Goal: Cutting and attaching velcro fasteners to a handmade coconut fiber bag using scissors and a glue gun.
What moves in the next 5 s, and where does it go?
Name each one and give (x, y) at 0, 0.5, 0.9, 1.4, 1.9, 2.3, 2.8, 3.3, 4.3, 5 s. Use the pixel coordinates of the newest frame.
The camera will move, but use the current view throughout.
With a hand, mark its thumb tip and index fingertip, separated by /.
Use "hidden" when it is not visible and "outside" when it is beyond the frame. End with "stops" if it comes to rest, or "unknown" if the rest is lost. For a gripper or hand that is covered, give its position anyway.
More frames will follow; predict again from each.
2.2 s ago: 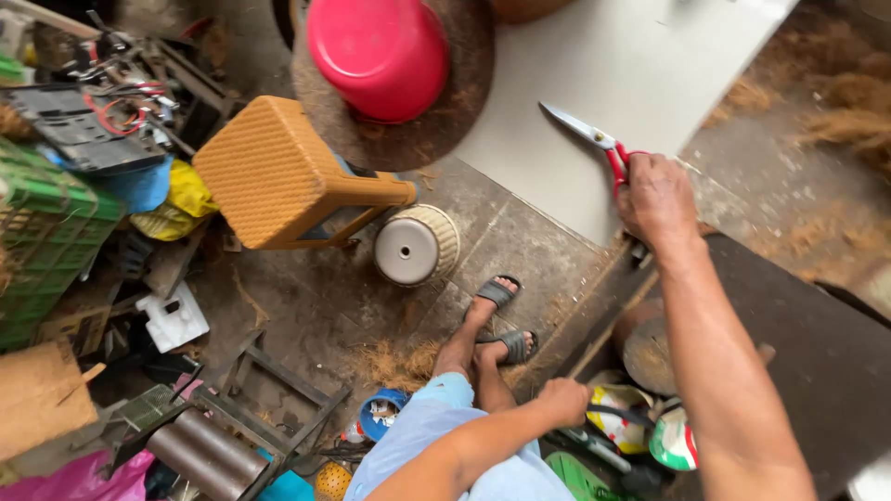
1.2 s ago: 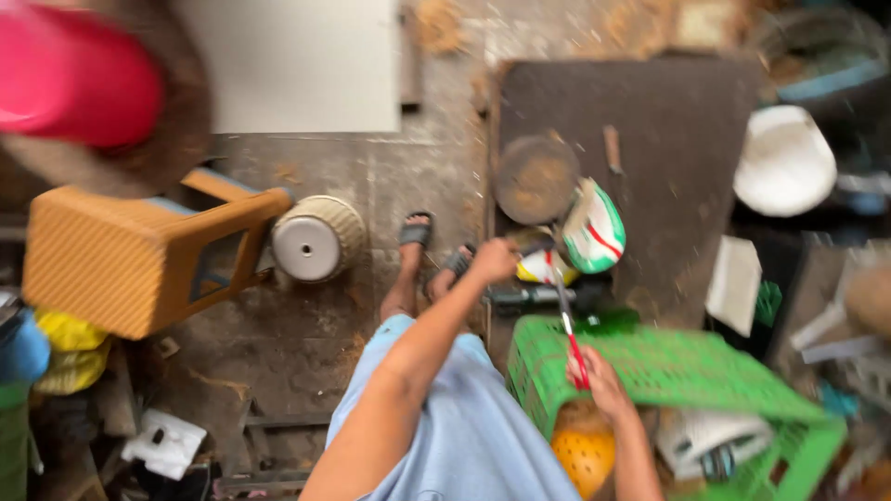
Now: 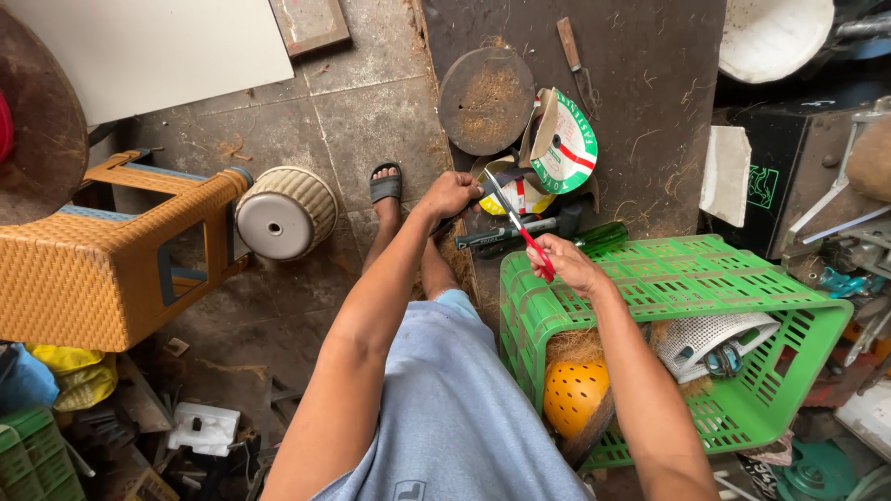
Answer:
red-handled scissors: (519, 227) (520, 226) (522, 228) (381, 125) outside outside outside stops
long black velcro strip: (476, 188) (476, 187) (477, 199) (276, 187) (57, 114) outside outside outside outside outside
left hand: (480, 193)/(483, 198) (479, 195)/(484, 199) (474, 201)/(479, 204) (256, 161)/(257, 152) (5, 90)/outside outside outside outside outside outside
right hand: (527, 253)/(531, 255) (528, 256)/(533, 255) (530, 263)/(536, 257) (408, 176)/(409, 154) (140, 36)/(151, 11) (174, 39)/(172, 7) outside outside outside outside

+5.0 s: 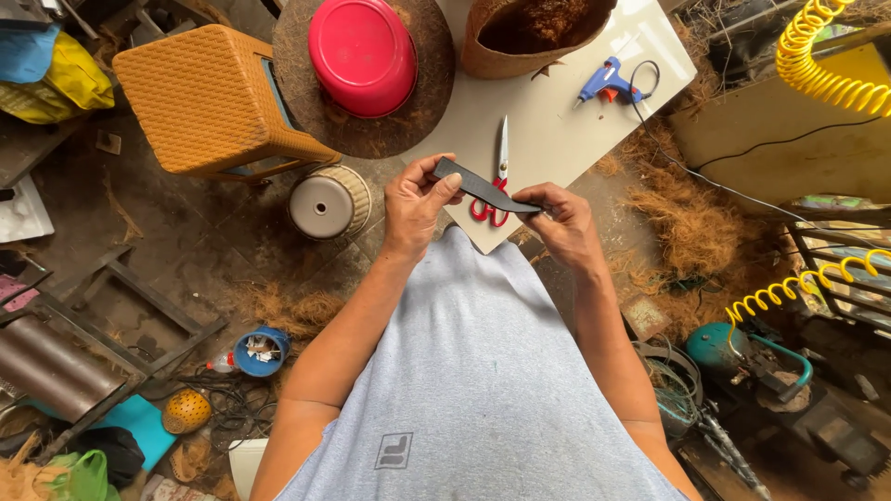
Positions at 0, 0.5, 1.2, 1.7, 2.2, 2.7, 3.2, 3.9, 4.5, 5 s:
red-handled scissors: (501, 174) (501, 174) (501, 174) (501, 174) (501, 174) (501, 174) (503, 178) (508, 176) (504, 210) (509, 210)
long black velcro strip: (484, 191) (476, 199) (491, 198) (499, 197) (503, 193) (501, 191) (453, 177) (449, 170) (467, 162) (479, 165)
left hand: (459, 175)/(451, 156) (478, 189)/(462, 159) (500, 208)/(491, 195) (498, 201)/(503, 199) (492, 199)/(495, 197) (489, 200)/(493, 195) (447, 184)/(450, 186) (451, 179)/(452, 184) (459, 172)/(463, 175) (469, 178)/(473, 182)
right hand: (520, 214)/(518, 197) (526, 221)/(508, 197) (506, 194)/(505, 189) (508, 192)/(514, 176) (516, 183)/(523, 169) (514, 182)/(517, 164) (488, 219)/(501, 208) (508, 213)/(509, 204) (523, 247)/(523, 238) (527, 243)/(528, 236)

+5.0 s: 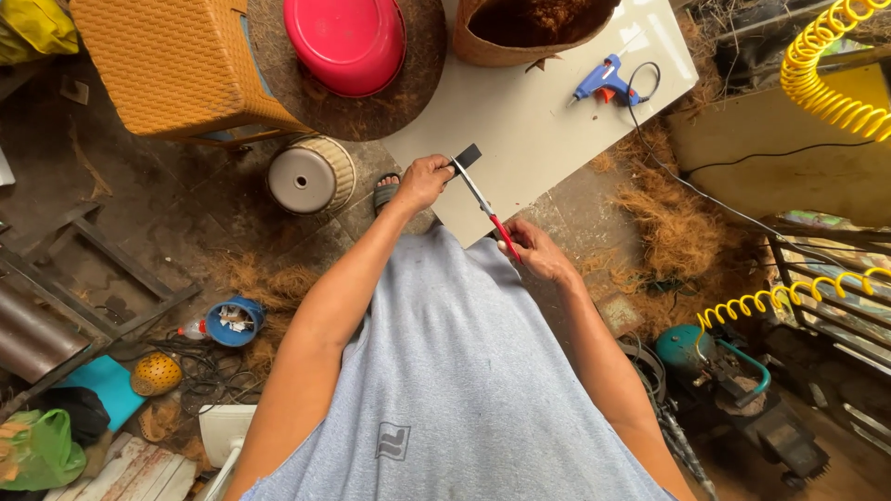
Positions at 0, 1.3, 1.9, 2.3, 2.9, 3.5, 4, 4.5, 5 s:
red-handled scissors: (487, 210) (504, 205) (530, 170) (518, 157) stops
long black velcro strip: (458, 163) (461, 180) (475, 161) (475, 164) (476, 172) stops
small black velcro piece: hidden (480, 133) (480, 133) (484, 132) (500, 183) (490, 212) (498, 220) (489, 216) (510, 217)
left hand: (450, 172)/(454, 175) (457, 183)/(463, 182) (468, 156)/(466, 141) (474, 141)/(472, 133) (491, 189)/(484, 176) (484, 228)/(480, 204) (487, 229)/(486, 214) (486, 224)/(487, 228) (487, 227)/(485, 237)
right hand: (503, 246)/(505, 238) (515, 239)/(518, 232) (514, 206)/(528, 203) (500, 197)/(513, 189) (523, 194)/(534, 168) (496, 221)/(496, 207) (500, 231)/(505, 211) (488, 234)/(488, 220) (526, 209)/(520, 213)

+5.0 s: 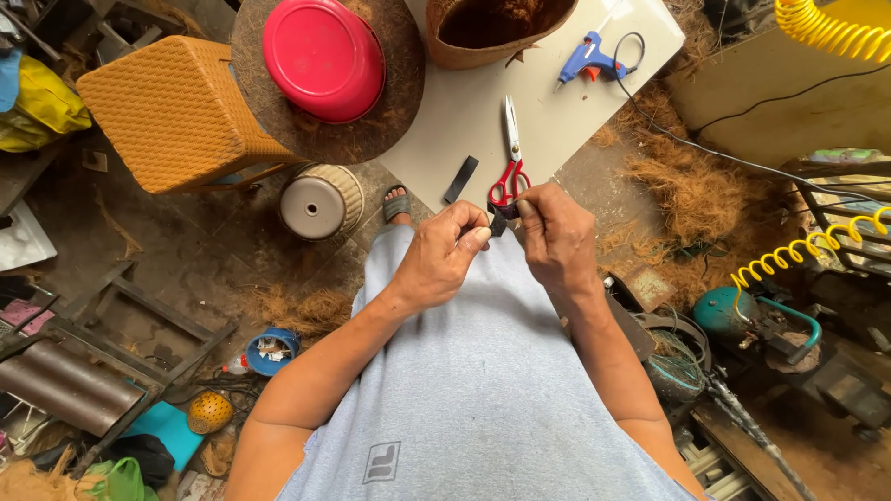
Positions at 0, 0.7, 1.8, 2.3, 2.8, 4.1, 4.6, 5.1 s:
small black velcro piece: (508, 210) (557, 171) (501, 191) (497, 205) (500, 205) (487, 172) (551, 211) (553, 219)
small black velcro piece: (496, 224) (460, 158) (446, 155) stops
left hand: (487, 224)/(486, 234) (454, 173)/(454, 175) (490, 190)/(493, 183) (489, 203)/(499, 201) (485, 201)/(494, 198) (471, 174)/(471, 169) (536, 209)/(536, 203) (542, 214)/(540, 212)
right hand: (524, 200)/(518, 204) (581, 168)/(572, 174) (517, 187)/(524, 177) (504, 201)/(502, 202) (528, 190)/(522, 198) (668, 188)/(661, 195) (544, 225)/(575, 167) (560, 203)/(574, 197)

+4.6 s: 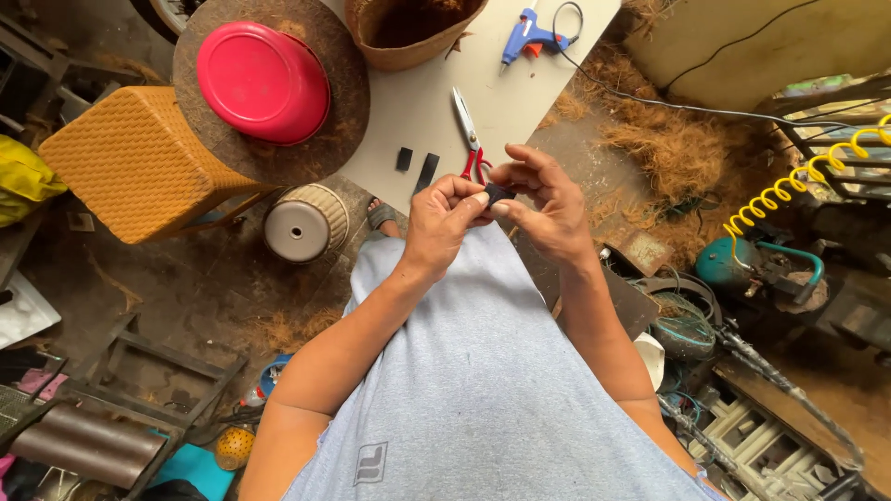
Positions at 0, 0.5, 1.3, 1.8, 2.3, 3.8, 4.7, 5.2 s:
small black velcro piece: (498, 195) (503, 202) (500, 191) (498, 181) (487, 189) (535, 145) (545, 132) (522, 122)
left hand: (485, 195)/(486, 190) (494, 200)/(494, 198) (483, 192)/(483, 191) (470, 187)/(469, 182) (481, 189)/(479, 179) outside outside unknown
right hand: (493, 210)/(512, 147) (506, 186)/(517, 177) (591, 172)/(597, 158) (508, 186)/(516, 165) (484, 200)/(495, 170) (548, 150)/(545, 135) (557, 136)/(554, 134) (533, 124)/(531, 120)

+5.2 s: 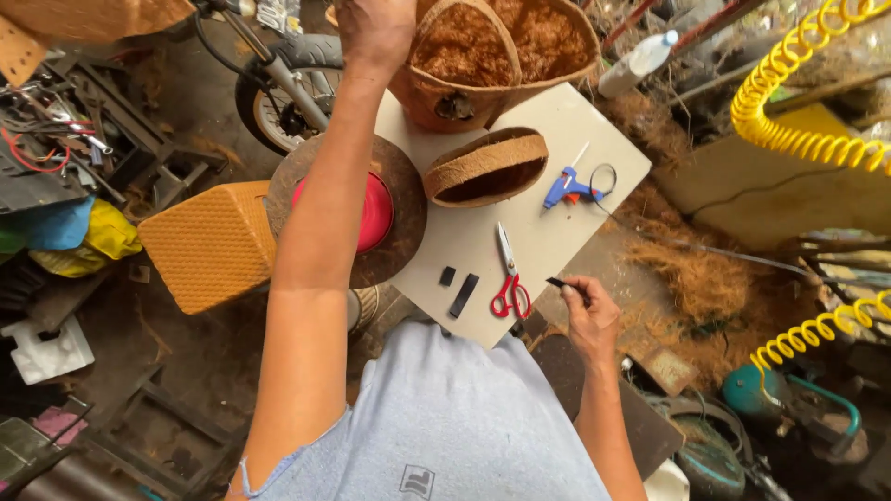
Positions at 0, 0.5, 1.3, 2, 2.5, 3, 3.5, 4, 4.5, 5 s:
small black velcro piece: (557, 283) (511, 261) (508, 280) (541, 290) (530, 305) (534, 299) (533, 298) (526, 303) (523, 299) (517, 302)
small black velcro piece: (447, 276) (447, 276) (454, 265) (487, 274) (499, 295) (509, 294) (517, 292) (514, 292) (515, 291) (509, 294)
right hand: (566, 287)/(564, 282) (521, 262)/(520, 257) (523, 279)/(524, 272) (557, 304)/(559, 294) (544, 307)/(547, 302) (546, 308)/(552, 304) (544, 310)/(559, 301) (534, 310)/(540, 307) (533, 308)/(538, 309) (526, 311)/(532, 311)

